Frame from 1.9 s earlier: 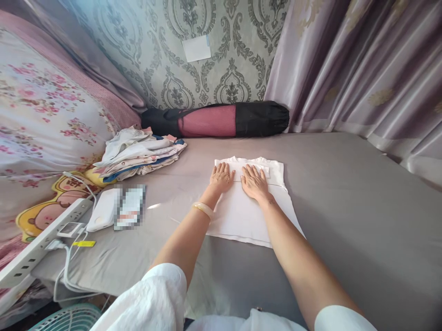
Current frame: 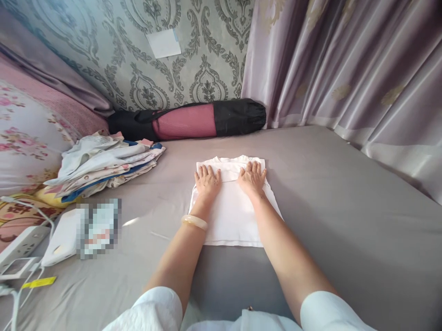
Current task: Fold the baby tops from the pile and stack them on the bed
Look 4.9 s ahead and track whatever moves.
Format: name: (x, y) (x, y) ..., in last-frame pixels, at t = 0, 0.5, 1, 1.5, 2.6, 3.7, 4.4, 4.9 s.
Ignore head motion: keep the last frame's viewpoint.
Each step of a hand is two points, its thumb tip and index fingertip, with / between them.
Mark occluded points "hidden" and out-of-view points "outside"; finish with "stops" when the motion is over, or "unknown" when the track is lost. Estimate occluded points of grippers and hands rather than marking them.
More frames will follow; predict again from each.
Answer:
left hand: (218, 171)/(211, 167) (213, 170)/(204, 167) (218, 182)/(210, 170) (220, 201)/(218, 187) (198, 225)/(197, 209) (192, 229)/(187, 215) (177, 224)/(179, 226) (174, 191)/(194, 180)
right hand: (243, 168)/(250, 163) (248, 167)/(256, 163) (243, 178)/(246, 168) (240, 195)/(239, 183) (279, 226)/(268, 213) (285, 228)/(287, 225) (314, 224)/(304, 228) (306, 198)/(283, 182)

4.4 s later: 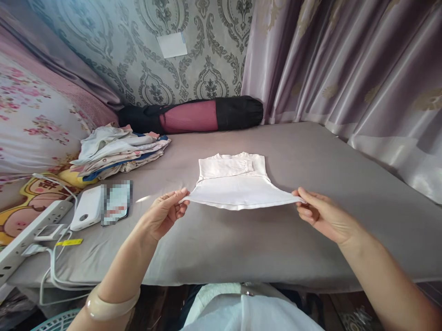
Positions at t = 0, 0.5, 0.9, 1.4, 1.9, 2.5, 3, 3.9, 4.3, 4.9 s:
white baby top: (235, 183) (236, 174) (234, 170) (234, 170) (234, 170) (234, 170) (237, 169) (232, 170) stops
left hand: (188, 189)/(189, 194) (185, 167)/(201, 160) (191, 157)/(204, 157) (199, 151)/(206, 152) (200, 153)/(203, 153) (199, 154)/(202, 155) (213, 156)/(207, 153) (233, 165)/(234, 160) (231, 166)/(231, 159) (225, 166)/(218, 158)
right hand: (298, 189)/(291, 195) (293, 171)/(276, 162) (280, 157)/(269, 157) (272, 148)/(263, 151) (270, 150)/(263, 152) (269, 149)/(264, 150) (265, 153)/(262, 151) (233, 166)/(230, 158) (233, 167)/(231, 159) (237, 166)/(236, 156)

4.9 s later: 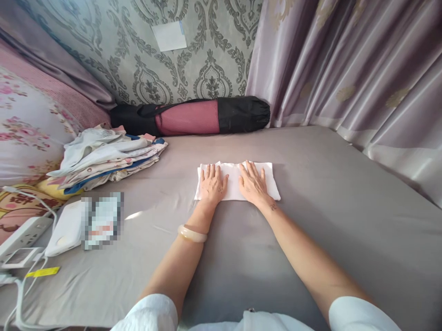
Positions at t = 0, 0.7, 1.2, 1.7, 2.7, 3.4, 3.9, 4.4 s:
left hand: (227, 177)/(218, 167) (219, 174)/(209, 166) (217, 175)/(209, 169) (214, 175)/(206, 169) (179, 168)/(187, 168) (180, 170)/(185, 168) stops
right hand: (240, 177)/(239, 166) (248, 174)/(252, 164) (250, 173)/(256, 165) (258, 172)/(265, 165) (252, 173)/(258, 165) (244, 174)/(249, 165) (238, 175)/(242, 166) (226, 175)/(230, 166)

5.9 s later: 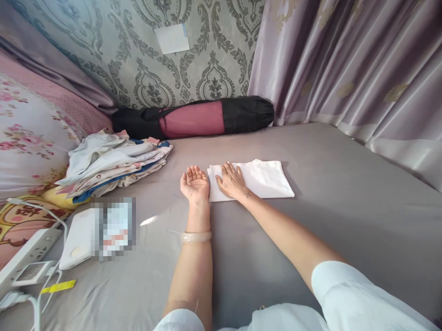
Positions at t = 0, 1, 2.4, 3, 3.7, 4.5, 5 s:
left hand: (186, 173)/(189, 170) (188, 169)/(192, 165) (238, 178)/(230, 170) (234, 173)/(229, 174) (221, 169)/(219, 165) (220, 170)/(219, 168) (219, 166)/(216, 167)
right hand: (217, 176)/(222, 166) (223, 177)/(225, 166) (257, 173)/(258, 164) (268, 169)/(261, 170) (269, 166)/(266, 165) (271, 166)/(266, 164) (278, 158)/(274, 156)

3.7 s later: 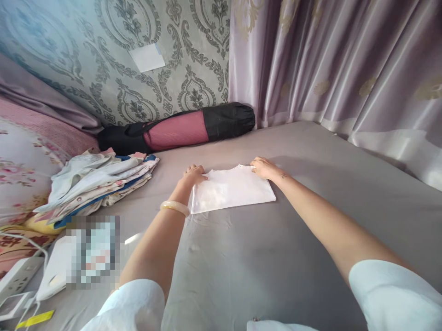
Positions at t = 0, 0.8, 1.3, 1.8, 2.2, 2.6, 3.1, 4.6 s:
white baby top: (231, 188) (231, 187) (230, 182) (225, 154) (229, 176) (230, 192) stops
left hand: (206, 178)/(204, 174) (205, 179)/(204, 176) (198, 176)/(197, 177) (187, 153)/(189, 149) (189, 183)/(196, 180) (191, 215)/(204, 213) (214, 195)/(215, 196) (225, 188)/(220, 180)
right hand: (253, 170)/(250, 169) (255, 169)/(251, 168) (257, 162)/(254, 160) (262, 144)/(257, 141) (270, 174)/(261, 173) (273, 201)/(257, 201) (246, 192)/(242, 193) (238, 185)/(236, 175)

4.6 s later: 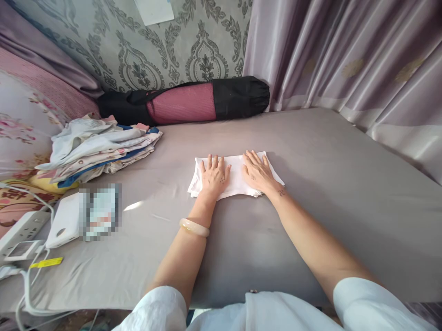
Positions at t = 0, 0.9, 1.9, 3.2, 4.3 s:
left hand: (230, 168)/(225, 160) (215, 166)/(206, 160) (225, 166)/(217, 158) (173, 164)/(178, 161) (165, 166)/(169, 167)
right hand: (243, 166)/(242, 157) (254, 162)/(257, 155) (244, 165)/(248, 155) (225, 170)/(229, 160) (200, 172)/(205, 160)

